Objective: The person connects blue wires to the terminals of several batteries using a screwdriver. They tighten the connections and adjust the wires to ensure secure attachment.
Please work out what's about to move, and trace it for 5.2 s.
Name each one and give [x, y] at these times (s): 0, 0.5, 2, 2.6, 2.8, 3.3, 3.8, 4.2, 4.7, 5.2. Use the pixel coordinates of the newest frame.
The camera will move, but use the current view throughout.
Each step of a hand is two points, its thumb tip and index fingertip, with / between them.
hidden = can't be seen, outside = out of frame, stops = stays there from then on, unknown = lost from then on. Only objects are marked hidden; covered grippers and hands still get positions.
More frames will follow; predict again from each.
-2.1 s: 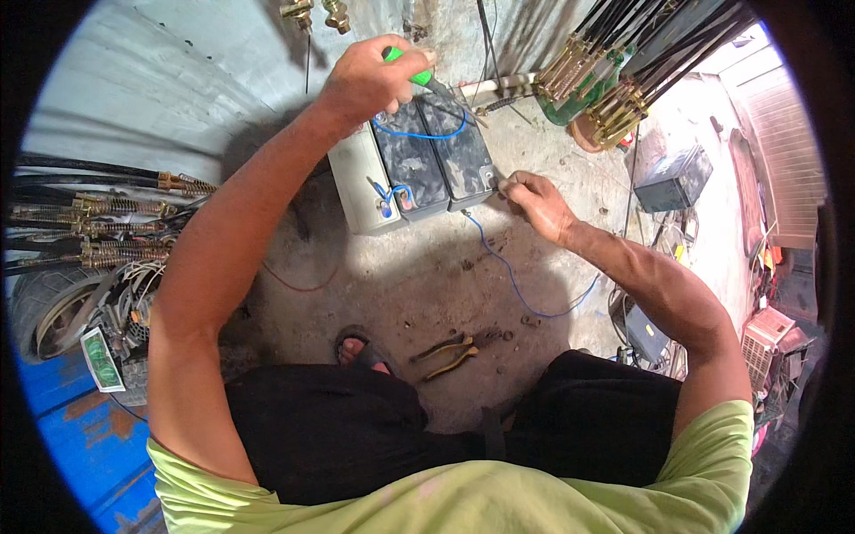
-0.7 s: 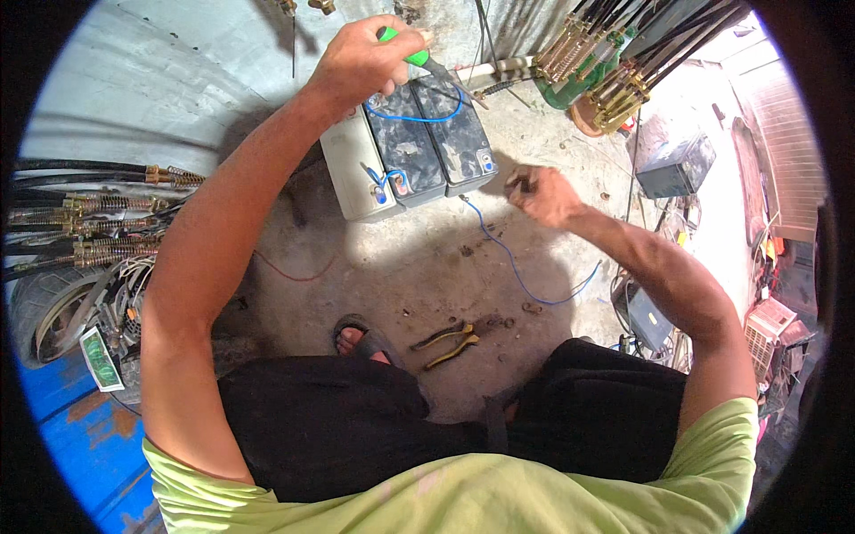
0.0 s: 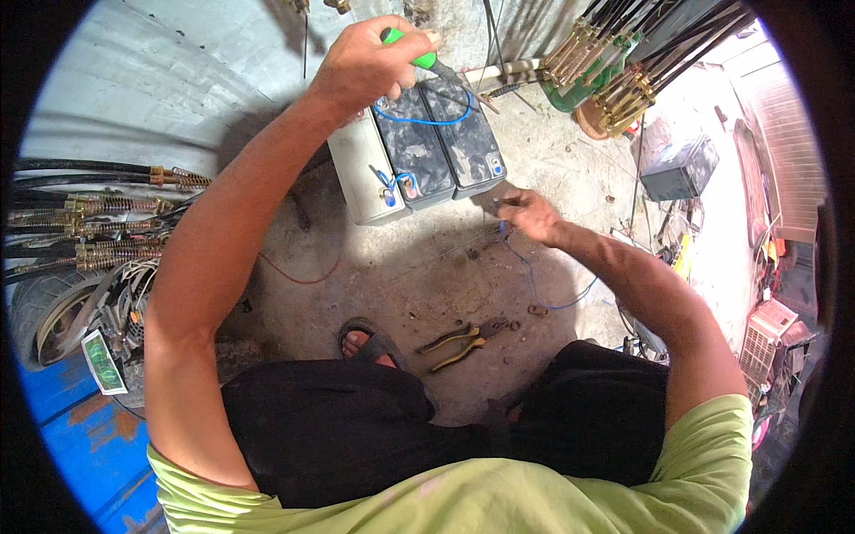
green-handled screwdriver: [427, 61] [453, 74] [462, 98] [468, 94] [469, 93] [464, 116] [513, 198] [524, 202] [519, 200] [512, 200]
long blue wire: [533, 287] [572, 215] [563, 224] [576, 237] [576, 238] [614, 228] [618, 245] [610, 258] stops
left hand: [434, 42]/[424, 52] [463, 55]/[447, 65] [492, 99]/[471, 87] [493, 106]/[478, 95] [490, 106]/[472, 94] [472, 96]/[456, 99] [517, 184]/[510, 178] [526, 192]/[520, 185] [522, 191]/[515, 183] [514, 193]/[508, 185]
right hand: [499, 216]/[499, 213] [523, 167]/[520, 167] [520, 166]/[523, 160] [509, 172]/[515, 160] [504, 172]/[509, 161] [602, 152]/[607, 155] [605, 297]/[606, 300] [663, 311]/[665, 311] [666, 322]/[668, 335] [651, 337]/[653, 336]

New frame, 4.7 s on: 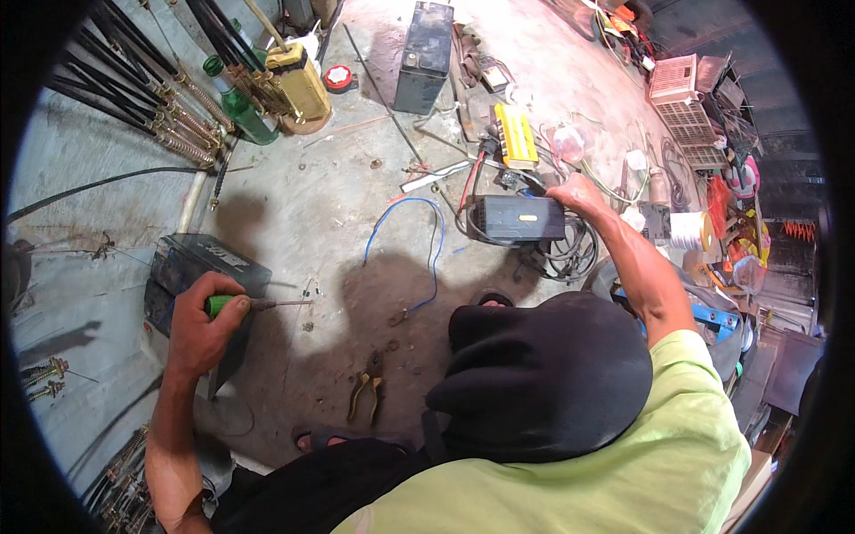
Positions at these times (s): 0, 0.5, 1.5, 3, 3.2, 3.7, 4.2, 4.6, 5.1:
green-handled screwdriver: [250, 306] [250, 306] [258, 321] hidden hidden [239, 329] [226, 368] [222, 364] [209, 309]
short blue wire: [529, 191] [532, 202] [369, 104] [327, 318] [358, 318] [347, 290] [325, 284] [317, 280] [313, 286]
black battery charger: [520, 218] [520, 234] [506, 250] stops
left hand: [242, 301]/[236, 297] [244, 303]/[240, 297] [267, 321]/[271, 299] [277, 359]/[284, 359] [294, 359]/[297, 364] [259, 329]/[258, 323] [224, 309]/[230, 293] [221, 301]/[221, 286] [219, 298]/[215, 285]
right hand: [551, 192]/[566, 198] [549, 217]/[553, 211] [400, 144]/[415, 178] [246, 292]/[293, 319] [290, 360]/[312, 341] [272, 316]/[285, 313] [243, 295]/[248, 295] [233, 288]/[238, 287] [229, 287]/[237, 291]

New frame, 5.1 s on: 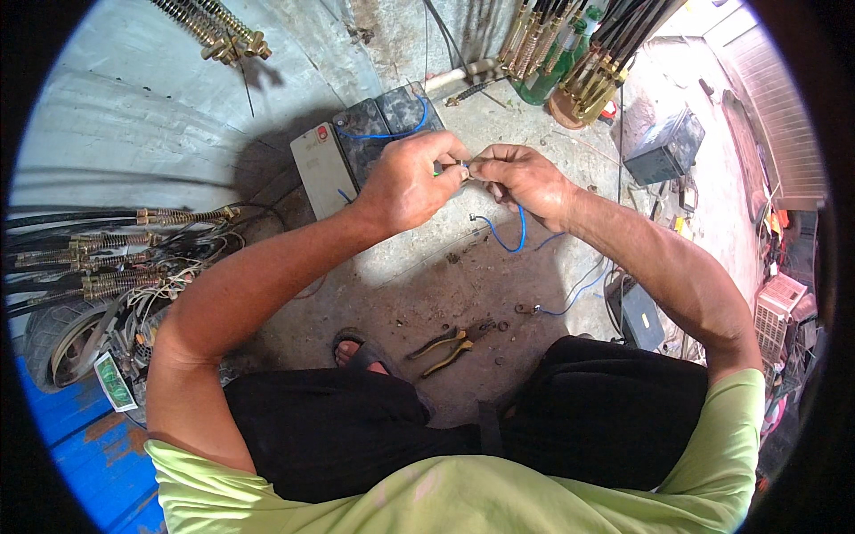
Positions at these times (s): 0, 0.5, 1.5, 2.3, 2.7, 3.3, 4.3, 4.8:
green-handled screwdriver: [436, 171] [390, 219] [376, 222] [368, 226] [365, 228] hidden hidden hidden
short blue wire: [524, 232] [510, 227] [509, 228] [517, 221] [519, 221] [518, 224] [489, 230] [489, 231]
left hand: [459, 172]/[461, 159] [452, 159]/[454, 161] [448, 159]/[449, 162] [454, 169]/[446, 163] stops

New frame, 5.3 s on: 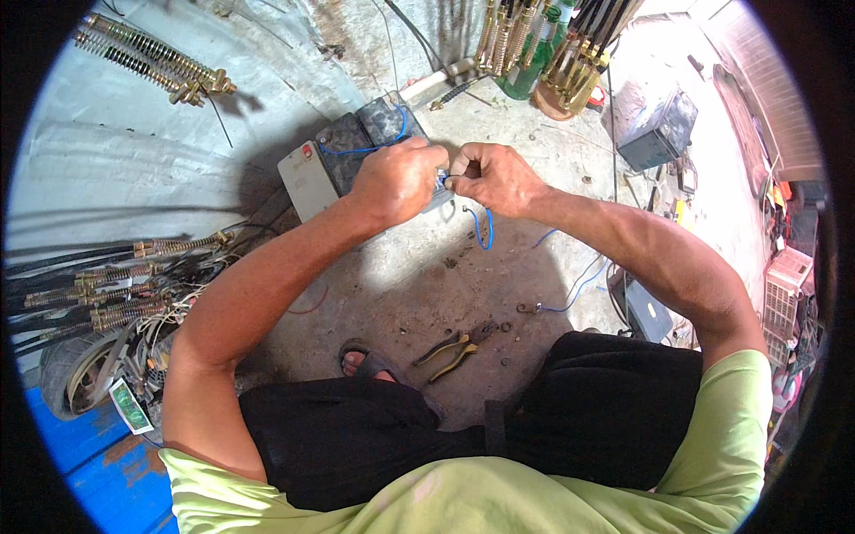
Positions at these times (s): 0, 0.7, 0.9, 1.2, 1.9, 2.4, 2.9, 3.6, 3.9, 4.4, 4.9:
short blue wire: [489, 232] [491, 232] [493, 229] [495, 225] [498, 228] stops

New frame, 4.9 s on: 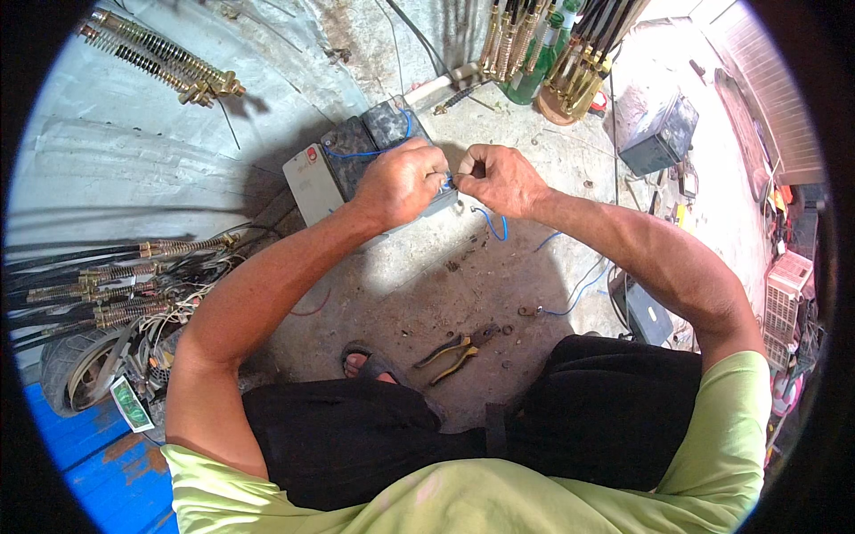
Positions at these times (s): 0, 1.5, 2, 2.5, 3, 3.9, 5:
green-handled screwdriver: hidden hidden hidden [428, 94] [437, 94] [434, 137] [431, 133]
short blue wire: [505, 228] [506, 230] [504, 232] [504, 233] [504, 232] [502, 233] [475, 241]
left hand: [438, 180]/[440, 170] [439, 178]/[438, 171] [448, 176]/[447, 166] [457, 88]/[471, 83] [473, 84]/[478, 76] [461, 124]/[476, 112] [444, 147]/[454, 103]
right hand: [461, 185]/[471, 183] [461, 185]/[469, 183] [461, 187]/[469, 185] [463, 188]/[470, 183] [456, 189]/[462, 175] [452, 186]/[452, 175] [436, 189]/[438, 173]

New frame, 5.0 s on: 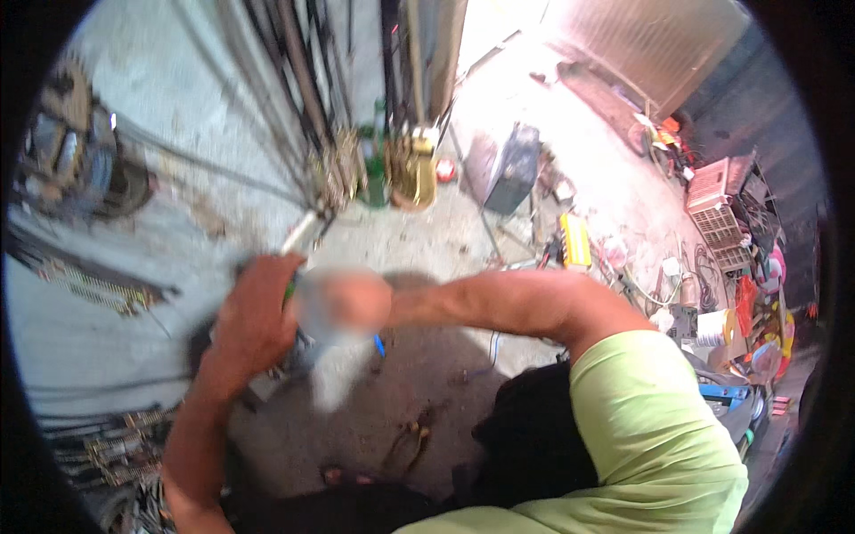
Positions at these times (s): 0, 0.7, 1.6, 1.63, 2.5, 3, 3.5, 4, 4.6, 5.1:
green-handled screwdriver: [290, 290] [275, 291] [278, 288] [275, 288] [283, 292] [286, 293] [276, 286] [279, 289] [317, 307] [357, 270]
left hand: [303, 297]/[297, 260] [286, 297]/[278, 263] [287, 293]/[277, 257] [285, 291]/[274, 258] [294, 294]/[284, 267] [301, 294]/[292, 256] [291, 283]/[279, 277] [293, 287]/[278, 271] [319, 326]/[316, 289] [320, 297]/[305, 292]

